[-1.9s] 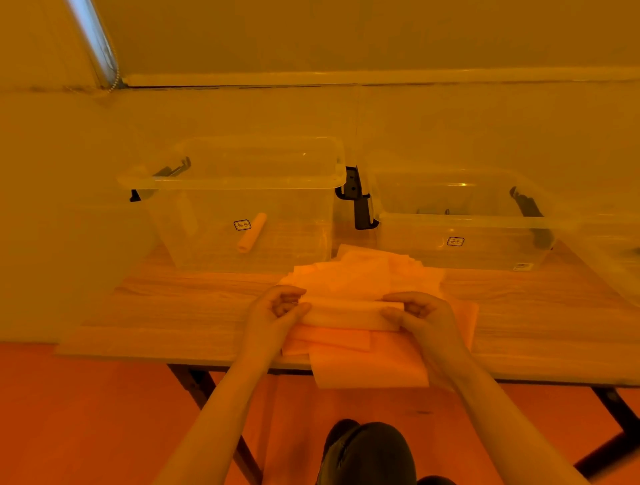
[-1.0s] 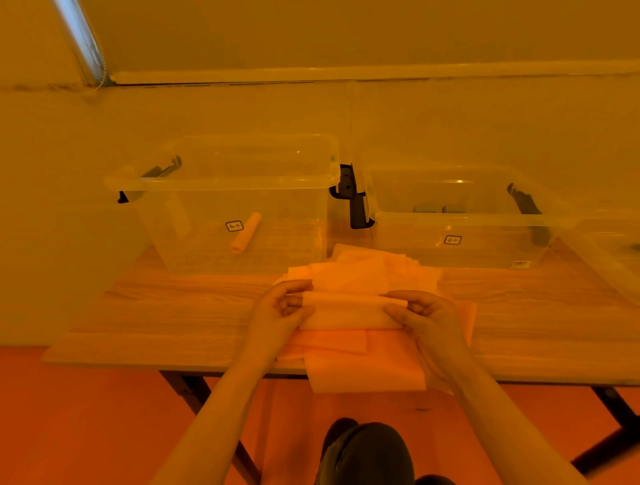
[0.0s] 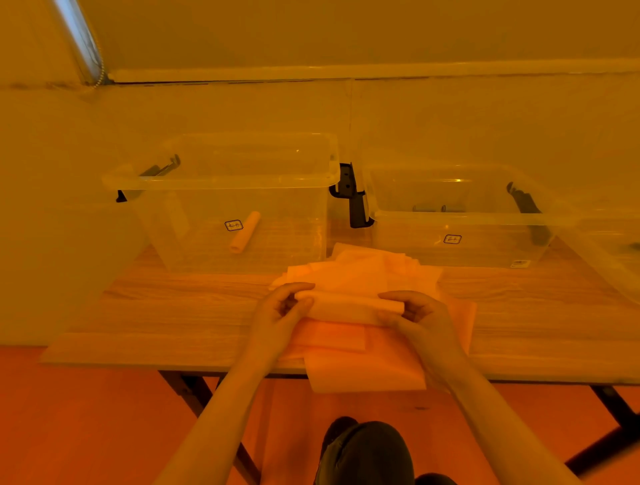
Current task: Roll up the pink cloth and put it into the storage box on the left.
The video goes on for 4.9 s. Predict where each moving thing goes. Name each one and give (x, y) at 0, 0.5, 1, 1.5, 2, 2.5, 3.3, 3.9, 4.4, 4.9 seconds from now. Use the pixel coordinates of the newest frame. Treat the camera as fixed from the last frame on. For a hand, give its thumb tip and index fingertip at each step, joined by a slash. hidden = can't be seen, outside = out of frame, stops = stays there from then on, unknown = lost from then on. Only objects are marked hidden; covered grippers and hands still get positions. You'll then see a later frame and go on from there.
pink cloth strip: (349, 308) (352, 310) (349, 309) (351, 309) (350, 307) (356, 251) (350, 272) (350, 277) stops
left hand: (311, 295)/(315, 283) (316, 305)/(314, 289) (305, 293)/(309, 278) (315, 299)/(318, 295) (316, 297)/(321, 288) (306, 227)/(313, 211) (318, 256)/(315, 239) (321, 260)/(316, 249) (322, 262)/(319, 249) (324, 264)/(322, 254)
right hand: (379, 311)/(380, 292) (384, 305)/(382, 292) (379, 310)/(381, 296) (382, 309)/(386, 289) (384, 302)/(384, 292) (392, 236)/(391, 215) (389, 240)/(381, 235) (382, 256)/(381, 247) (383, 267)/(385, 250) (388, 262)/(385, 252)

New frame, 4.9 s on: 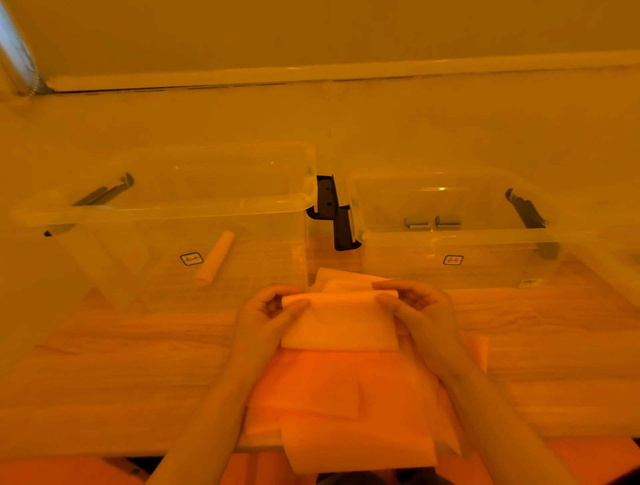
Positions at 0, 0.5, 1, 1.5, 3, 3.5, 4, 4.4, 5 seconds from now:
pink cloth strip: (340, 320) (340, 318) (337, 315) (338, 311) (343, 301) (338, 272) (337, 247) (335, 308) (329, 327)
left hand: (305, 301)/(302, 289) (306, 304)/(298, 287) (303, 300)/(299, 286) (302, 298)/(299, 285) (308, 302)/(301, 290) (301, 270)/(295, 260) (301, 200)/(297, 183) (301, 276)/(299, 257) (296, 298)/(289, 278)
right hand: (381, 295)/(377, 282) (376, 298)/(377, 284) (373, 304)/(374, 288) (374, 304)/(376, 286) (377, 300)/(381, 277) (390, 248)/(383, 240) (415, 181)/(406, 162) (380, 258)/(376, 242) (364, 296)/(361, 277)

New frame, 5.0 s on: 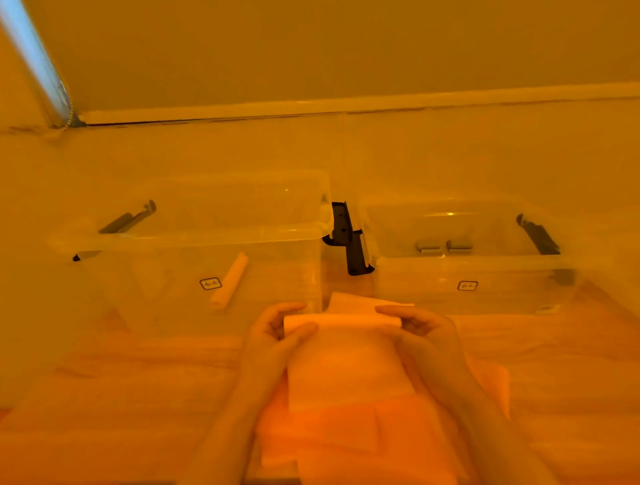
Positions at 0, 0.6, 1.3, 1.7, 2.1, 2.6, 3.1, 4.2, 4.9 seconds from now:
pink cloth strip: (347, 357) (350, 362) (355, 361) (353, 359) (354, 357) (354, 354) (354, 353) (354, 345) (353, 340)
left hand: (314, 326)/(307, 306) (312, 327)/(308, 314) (317, 337)/(312, 318) (316, 334)/(311, 318) (315, 332)/(311, 318) (311, 326)/(314, 318) (315, 330)/(314, 324) (318, 337)/(315, 321) (316, 332)/(314, 318)
right hand: (382, 325)/(379, 306) (388, 328)/(386, 316) (390, 328)/(391, 315) (389, 331)/(386, 316) (386, 333)/(387, 315) (388, 332)/(391, 310) (386, 333)/(389, 310) (387, 332)/(390, 319) (388, 332)/(387, 315)

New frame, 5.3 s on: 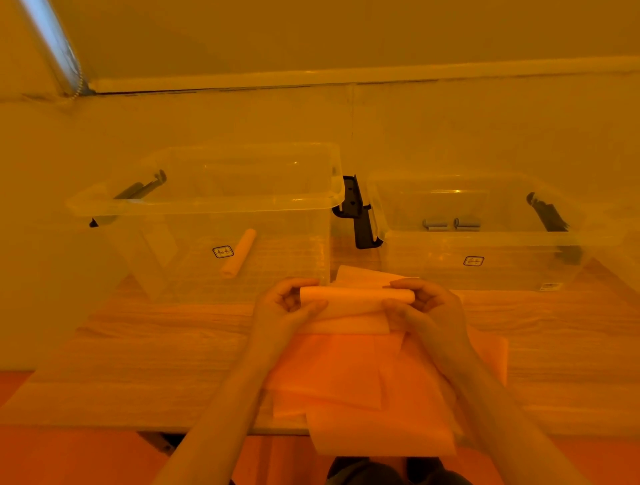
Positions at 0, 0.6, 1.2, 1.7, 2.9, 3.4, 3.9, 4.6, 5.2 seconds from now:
pink cloth strip: (357, 300) (363, 302) (360, 327) (356, 335) (350, 342) (349, 355) (359, 355) (375, 361) (380, 359)
left hand: (324, 302)/(319, 280) (321, 258)/(321, 242) (321, 260)/(324, 246) (319, 269)/(320, 246) (318, 276)/(319, 254) (317, 267)/(317, 248) (320, 261)/(321, 243) (326, 261)/(328, 238) (333, 268)/(333, 246)
right hand: (388, 301)/(391, 282) (409, 250)/(413, 231) (409, 254)/(406, 247) (400, 264)/(402, 252) (395, 267)/(396, 259) (397, 259)/(394, 247) (401, 255)/(397, 243) (406, 262)/(409, 249) (412, 251)/(413, 247)

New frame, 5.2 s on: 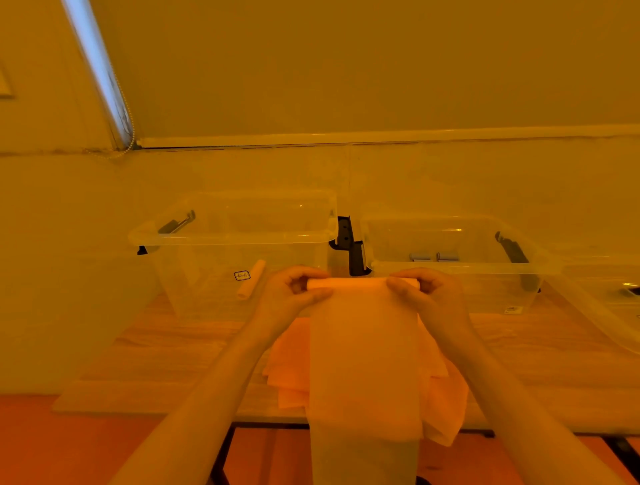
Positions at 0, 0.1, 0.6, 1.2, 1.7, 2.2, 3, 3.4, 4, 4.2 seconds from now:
right hand: (389, 277)/(389, 274) (387, 282)/(388, 273) (385, 287)/(387, 274) (385, 286)/(390, 278) (386, 285)/(390, 276) (386, 288)/(390, 277) (385, 292)/(391, 280) (388, 289)/(394, 278) (392, 292)/(393, 284) (389, 296)/(392, 277)

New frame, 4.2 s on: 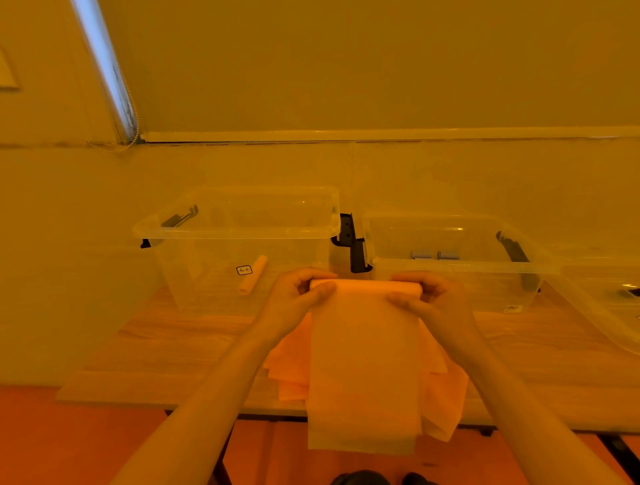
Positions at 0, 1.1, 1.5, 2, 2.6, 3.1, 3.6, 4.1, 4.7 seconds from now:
pink cloth strip: (364, 355) (360, 345) (363, 338) (361, 326) (361, 318) (362, 307) (362, 304) (359, 298) (359, 261)
left hand: (333, 282)/(337, 271) (333, 282)/(336, 280) (340, 291)/(339, 279) (338, 293)/(338, 281) (335, 282)/(338, 281) (337, 283)/(341, 282) (342, 296)/(343, 285) (340, 303)/(343, 284) (349, 291)/(355, 255)
right hand: (389, 292)/(393, 273) (384, 296)/(386, 284) (395, 284)/(394, 306) (390, 288)/(387, 286) (381, 305)/(386, 310) (379, 312)/(392, 279) (383, 305)/(389, 289) (378, 303)/(387, 284) (372, 254)/(390, 231)

